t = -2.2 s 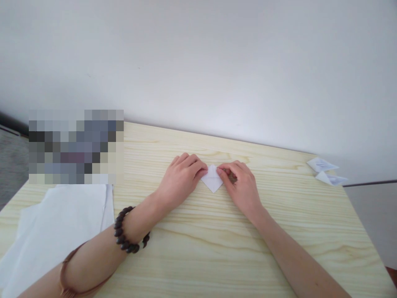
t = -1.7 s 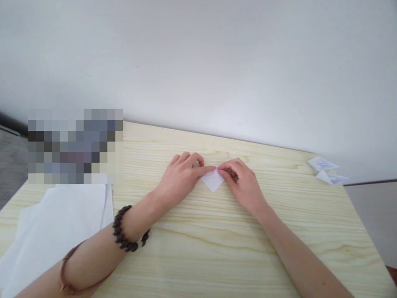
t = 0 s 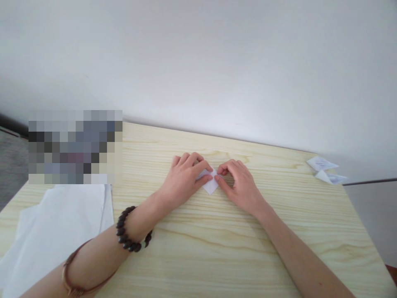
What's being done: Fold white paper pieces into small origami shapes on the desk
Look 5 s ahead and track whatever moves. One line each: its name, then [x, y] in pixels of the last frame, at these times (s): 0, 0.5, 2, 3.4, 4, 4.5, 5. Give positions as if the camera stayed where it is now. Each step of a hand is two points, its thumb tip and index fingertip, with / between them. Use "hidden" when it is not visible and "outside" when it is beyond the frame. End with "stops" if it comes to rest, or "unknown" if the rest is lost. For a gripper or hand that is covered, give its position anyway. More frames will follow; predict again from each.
small white folded origami paper: [210, 181] [208, 176] [212, 176] [209, 190] [215, 170] [213, 169] [212, 180]
left hand: [209, 177]/[211, 170] [208, 173]/[212, 163] [214, 179]/[214, 176] [212, 181]/[206, 189] [206, 162]/[210, 171] [207, 168]/[207, 160] [207, 174]/[210, 172]
right hand: [217, 177]/[219, 175] [216, 176]/[216, 171] [224, 177]/[227, 191] [218, 187]/[220, 192] [229, 173]/[226, 173] [224, 176]/[223, 171] [218, 176]/[217, 175]

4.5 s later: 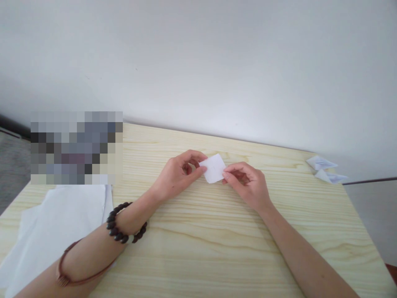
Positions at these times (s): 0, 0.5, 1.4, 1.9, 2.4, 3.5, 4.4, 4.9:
small white folded origami paper: [213, 169] [212, 179] [213, 183] [212, 183] [214, 184] [212, 181] [207, 186] [207, 178]
left hand: [206, 168]/[207, 160] [207, 174]/[210, 172] [205, 180]/[211, 177] [204, 184]/[208, 181] [202, 186]/[206, 183] [209, 183]/[206, 186] [206, 173]/[200, 193] [213, 187]/[210, 191]
right hand: [224, 175]/[223, 171] [218, 176]/[217, 174] [225, 181]/[215, 178] [226, 185]/[217, 180] [230, 184]/[221, 182] [219, 187]/[222, 184] [215, 186]/[229, 200] [216, 185]/[229, 198]

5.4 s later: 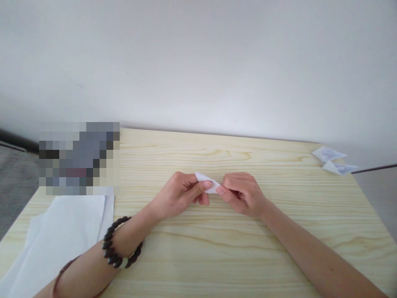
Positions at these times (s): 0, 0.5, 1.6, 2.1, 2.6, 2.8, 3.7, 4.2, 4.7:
left hand: [211, 185]/[209, 202] [213, 187]/[211, 190] [213, 188]/[213, 190] [213, 179]/[213, 169] [213, 185]/[218, 176] [213, 184]/[216, 181] [211, 187]/[218, 172] [206, 183]/[210, 165] [207, 180]/[211, 170]
right hand: [218, 190]/[237, 202] [216, 196]/[232, 206] [218, 191]/[229, 205] [214, 193]/[224, 200] [214, 193]/[223, 199] [214, 190]/[224, 198] [219, 184]/[221, 189] [217, 183]/[221, 195] [222, 182]/[213, 181]

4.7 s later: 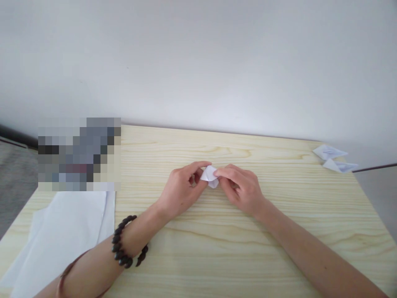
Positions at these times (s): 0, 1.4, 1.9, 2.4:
left hand: [207, 177]/[211, 167] [215, 178]/[214, 175] [213, 177]/[213, 179] [212, 180]/[213, 180]
right hand: [222, 179]/[213, 178] [219, 177]/[219, 178] [219, 179]/[219, 182] [221, 176]/[221, 179]

